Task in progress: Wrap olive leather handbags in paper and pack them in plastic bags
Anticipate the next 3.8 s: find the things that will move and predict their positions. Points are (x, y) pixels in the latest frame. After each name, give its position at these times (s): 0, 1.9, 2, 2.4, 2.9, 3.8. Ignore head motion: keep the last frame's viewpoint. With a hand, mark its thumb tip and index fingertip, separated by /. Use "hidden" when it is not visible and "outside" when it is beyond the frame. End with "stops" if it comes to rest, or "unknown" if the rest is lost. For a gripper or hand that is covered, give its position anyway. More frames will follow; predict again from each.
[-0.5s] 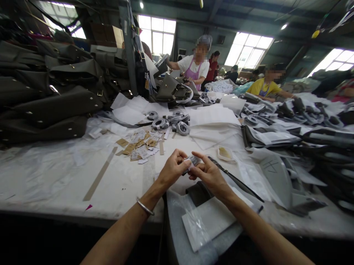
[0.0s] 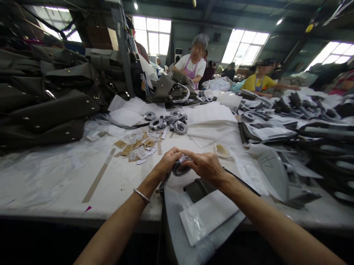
paper-wrapped olive handbag: (204, 211) hidden hidden (277, 116) (269, 122) (269, 122)
coiled wrapped strap: (180, 167) (182, 154) (187, 145) (266, 90) hidden hidden
left hand: (183, 151)/(181, 156) (185, 147)/(185, 139) (193, 139)/(192, 129) (220, 139)/(219, 127) (191, 164)/(193, 159) (183, 129)/(183, 127)

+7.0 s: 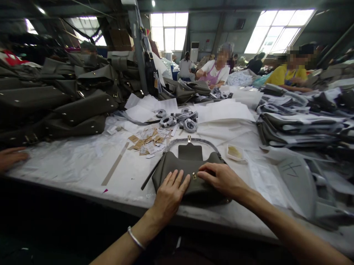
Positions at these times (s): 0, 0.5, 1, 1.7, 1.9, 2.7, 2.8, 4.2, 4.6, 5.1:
white wrapping sheet: hidden hidden hidden hidden hidden hidden hidden (222, 108) (198, 172) (194, 175)
left hand: (181, 188)/(190, 176) (179, 192)/(194, 186) (181, 192)/(195, 184) (187, 190)/(199, 183) (187, 190)/(198, 182) (198, 200)/(200, 184) (198, 201)/(201, 185) unknown
right hand: (197, 176)/(197, 174) (193, 177)/(190, 177) (205, 209)/(197, 178) (211, 203)/(198, 181) (209, 191)/(199, 181) (193, 205)/(193, 175) (192, 202)/(192, 172) (222, 113)/(223, 115) (199, 189)/(193, 190) (198, 196)/(192, 194)

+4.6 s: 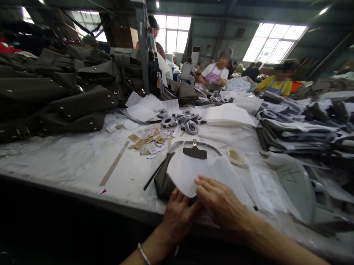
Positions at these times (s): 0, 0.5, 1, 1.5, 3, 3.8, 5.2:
white wrapping sheet: (202, 174) (197, 178) (199, 178) (201, 183) stops
left hand: (200, 208)/(205, 194) (194, 212)/(202, 199) (192, 219)/(198, 207) (192, 168)/(196, 165) (194, 172)/(197, 168) (192, 162)/(187, 163) (184, 164)/(194, 163)
right hand: (204, 191)/(197, 192) (202, 198)/(195, 196) (194, 190)/(186, 180) (196, 199)/(185, 178) (203, 174)/(199, 178) (197, 164)/(200, 168) (199, 161)/(204, 170)

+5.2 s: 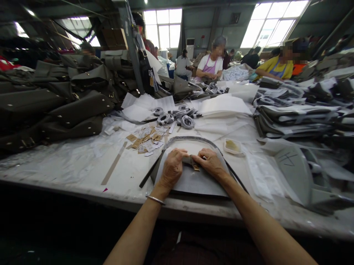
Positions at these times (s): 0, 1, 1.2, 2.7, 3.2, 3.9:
left hand: (178, 158)/(188, 157) (196, 195)/(199, 180) (196, 193)/(199, 181) (195, 193)/(196, 183) (198, 193)/(191, 187) (194, 192)/(195, 182)
right hand: (193, 155)/(199, 163) (191, 159)/(199, 164) (191, 159)/(198, 164) (193, 174)/(194, 177) (194, 172)/(193, 177) (196, 177)/(192, 172)

